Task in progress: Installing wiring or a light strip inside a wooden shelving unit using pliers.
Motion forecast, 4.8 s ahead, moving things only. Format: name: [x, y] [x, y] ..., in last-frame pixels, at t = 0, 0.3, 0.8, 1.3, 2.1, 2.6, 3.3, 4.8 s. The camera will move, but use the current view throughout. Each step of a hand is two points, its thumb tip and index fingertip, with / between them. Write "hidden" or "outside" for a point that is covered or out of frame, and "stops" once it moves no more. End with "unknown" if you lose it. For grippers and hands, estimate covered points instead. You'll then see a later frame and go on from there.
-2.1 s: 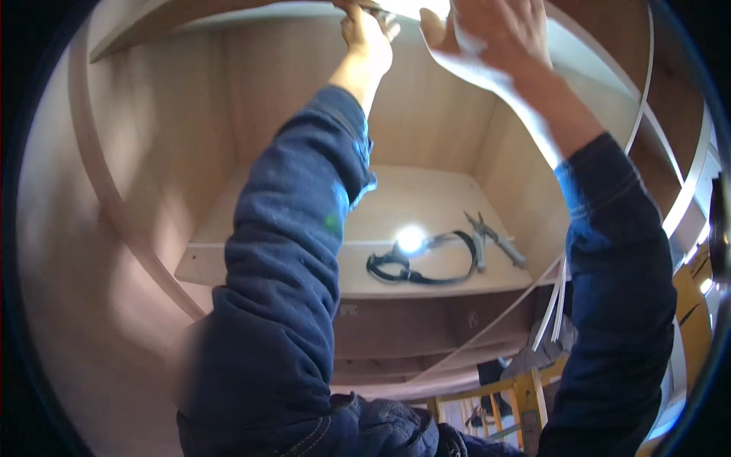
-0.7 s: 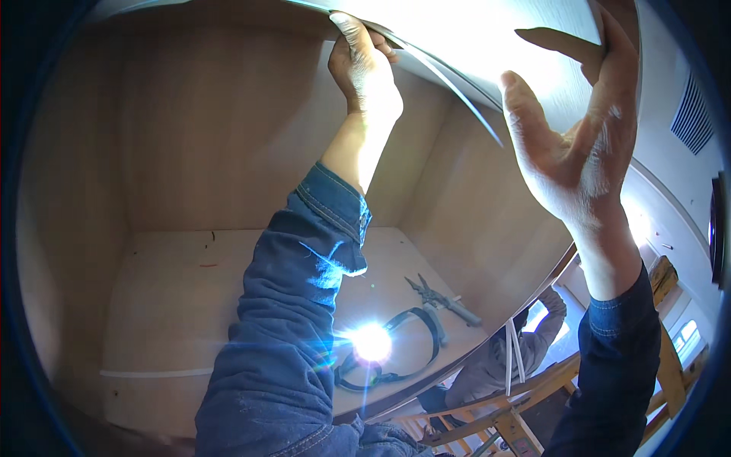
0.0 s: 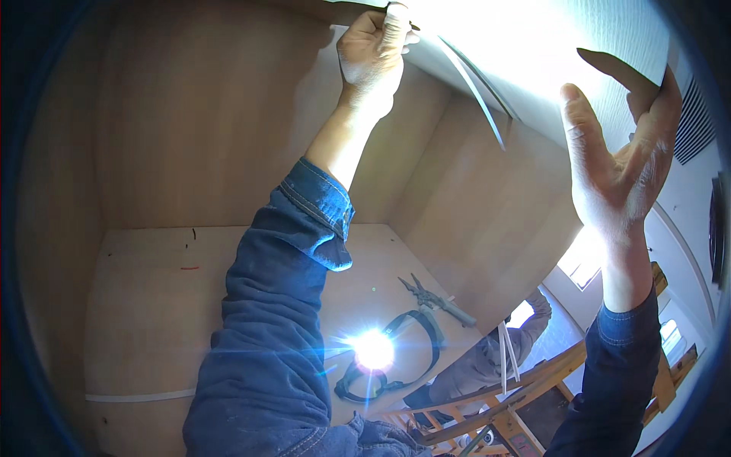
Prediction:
thin white light strip: [469, 83] [472, 79] [473, 82] [481, 84] [492, 90] [492, 94] [498, 94] [487, 84]
left hand: [396, 2]/[407, 22] [403, 6]/[406, 20] [412, 22]/[408, 24] [418, 27]/[403, 25] [457, 49]/[416, 30] [467, 54]/[419, 30] [473, 61]/[436, 36] [418, 55]/[415, 48]
right hand: [564, 85]/[637, 43] [567, 86]/[634, 43] [565, 82]/[629, 44] [564, 81]/[630, 42] [566, 84]/[628, 44] [574, 77]/[632, 25] unknown

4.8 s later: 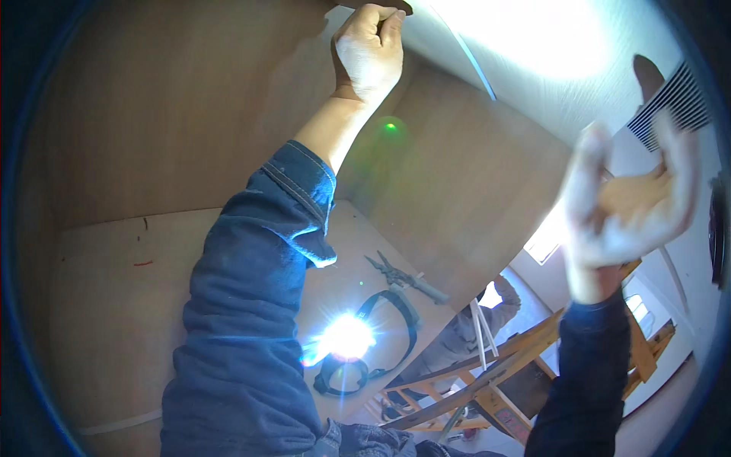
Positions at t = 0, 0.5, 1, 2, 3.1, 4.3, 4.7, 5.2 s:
thin white light strip: [468, 55] [452, 32] [447, 27] [455, 36] [462, 42] [472, 55] [464, 49] [469, 52]
left hand: [397, 21]/[395, 14] [402, 30]/[398, 44] [394, 38]/[392, 53] [378, 13]/outside [388, 29]/outside [352, 56]/[365, 6] [391, 11]/outside [380, 18]/outside
right hand: [570, 125]/[637, 104] [457, 51]/[456, 80] [453, 44]/[452, 71] [469, 58]/[465, 86] [480, 72]/[475, 101] [491, 92]/[484, 102] [493, 94]/[493, 88] [494, 89]/[501, 79]

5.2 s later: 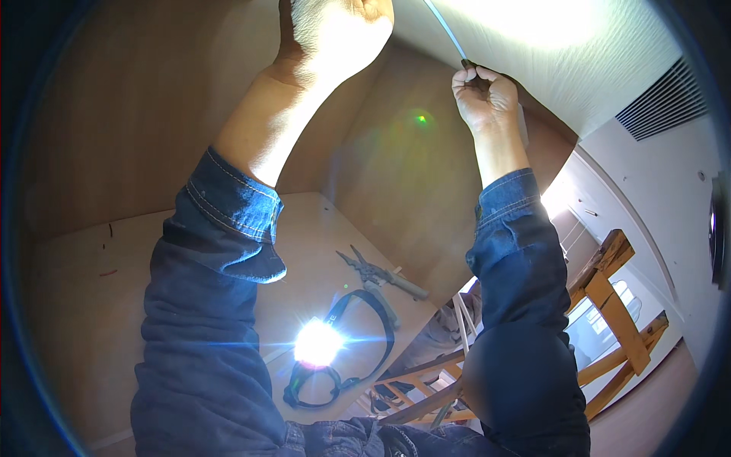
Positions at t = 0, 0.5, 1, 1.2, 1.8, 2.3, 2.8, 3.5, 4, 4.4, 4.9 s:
thin white light strip: [448, 31] [451, 35] [450, 35] [451, 35] [449, 39] [466, 56] [489, 65] [463, 66] [467, 67] [481, 77] [465, 65]
left hand: outside [328, 20]/outside [315, 33]/outside [337, 9]/outside outside outside outside [451, 76]/[434, 77] [455, 68]/[431, 68] [460, 72]/[435, 73] [449, 65]/[426, 71]
right hand: [475, 71]/[483, 61] [479, 74]/[485, 65] [478, 76]/[484, 68] [479, 77]/[485, 69] [481, 83]/[484, 73] [471, 114]/[464, 115] [574, 103]/[605, 118] [534, 90]/[532, 79] [542, 104]/[536, 84] [538, 264]/[542, 231] [534, 282]/[539, 253]

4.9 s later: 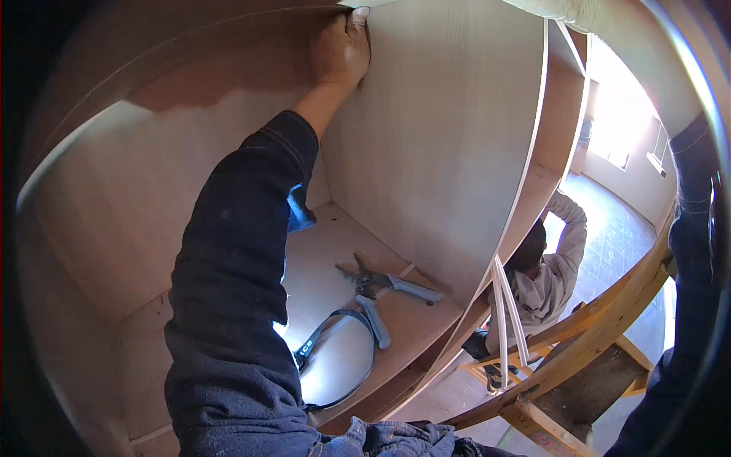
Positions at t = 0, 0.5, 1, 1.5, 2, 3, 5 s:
grey wire-stripper pliers: [375, 283] [375, 283] [375, 283] [375, 283] [375, 283] [366, 285] [440, 11]
thin white light strip: [346, 8] [345, 8] hidden hidden hidden hidden [261, 34]
left hand: [365, 13]/[355, 34] [369, 15]/[356, 29] [369, 17]/[363, 22] [377, 12]/[366, 21] [358, 15]/[352, 30] [291, 106]/[284, 113] [342, 155]/[332, 164]
right hand: [542, 302]/[543, 247] [553, 312]/[557, 264] [549, 343]/[553, 308] [565, 349]/[572, 324] [572, 357]/[576, 342] [354, 287]/[355, 257] [458, 54]/[442, 17]

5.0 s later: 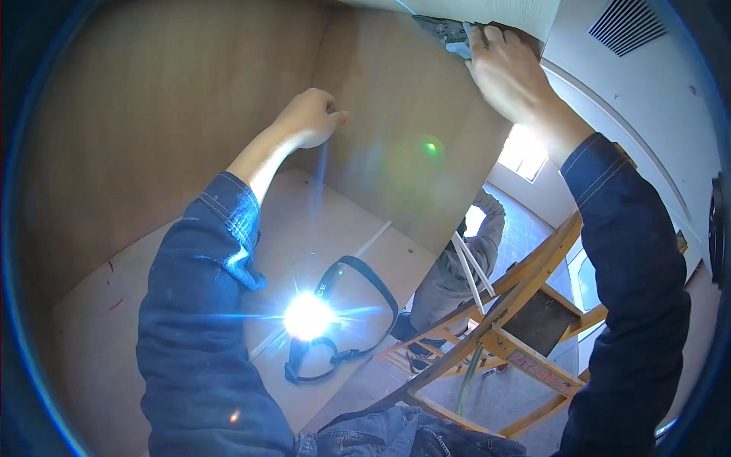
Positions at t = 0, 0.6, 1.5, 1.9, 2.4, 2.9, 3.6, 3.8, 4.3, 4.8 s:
grey wire-stripper pliers: [452, 34] [436, 43] [439, 47] [434, 53] [447, 41] [440, 103] [512, 181] [506, 198] [491, 225] [483, 227]
thin white light strip: [405, 7] [405, 7] [405, 7] [405, 7] [405, 7] [405, 7] outside stops
right hand: [462, 68]/[463, 42] [450, 74]/[455, 46] [454, 76]/[457, 43] [462, 67]/[471, 34] [458, 70]/[465, 39] [481, 126]/[483, 81] [548, 216]/[556, 163] [538, 237]/[551, 182] [521, 258]/[531, 211] [514, 260]/[522, 214]

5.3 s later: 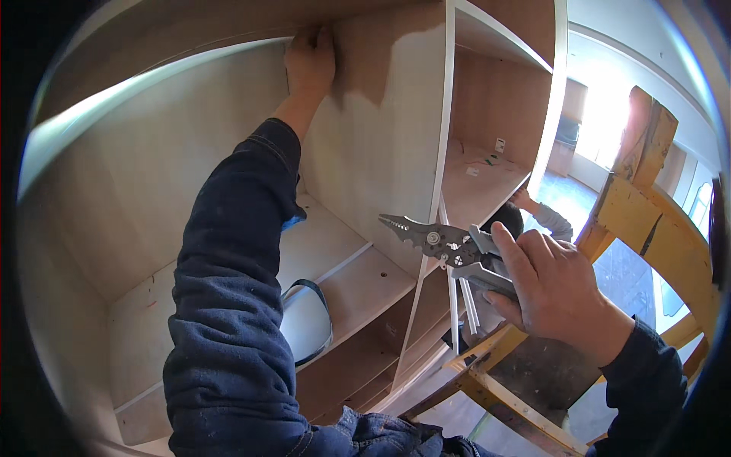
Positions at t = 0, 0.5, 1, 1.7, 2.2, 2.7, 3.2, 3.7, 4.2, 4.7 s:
grey wire-stripper pliers: [450, 244] [446, 242] [436, 242] [438, 237] [441, 220] [382, 216] [332, 138] [317, 120] [310, 111] [309, 106]
thin white light strip: [291, 29] [301, 28] [311, 28] [326, 23] [304, 27] [291, 29] [309, 31] [303, 79] [310, 83] [311, 81]
left hand: [325, 31]/[321, 30] [324, 32]/[328, 34] [310, 35]/[315, 36] [311, 24]/[316, 28] [308, 29]/[312, 33] [313, 29]/[313, 35] [314, 37]/[316, 40] [310, 63]/[311, 64] [304, 73]/[307, 72] [308, 66]/[311, 64]
right hand: [492, 285]/[501, 225] [491, 282]/[502, 223] [486, 284]/[500, 221] [486, 277]/[502, 216] [487, 265]/[507, 204] [403, 262]/[382, 287] [315, 173]/[309, 191] [297, 145]/[295, 152] [279, 135]/[279, 142] [282, 130]/[280, 135]

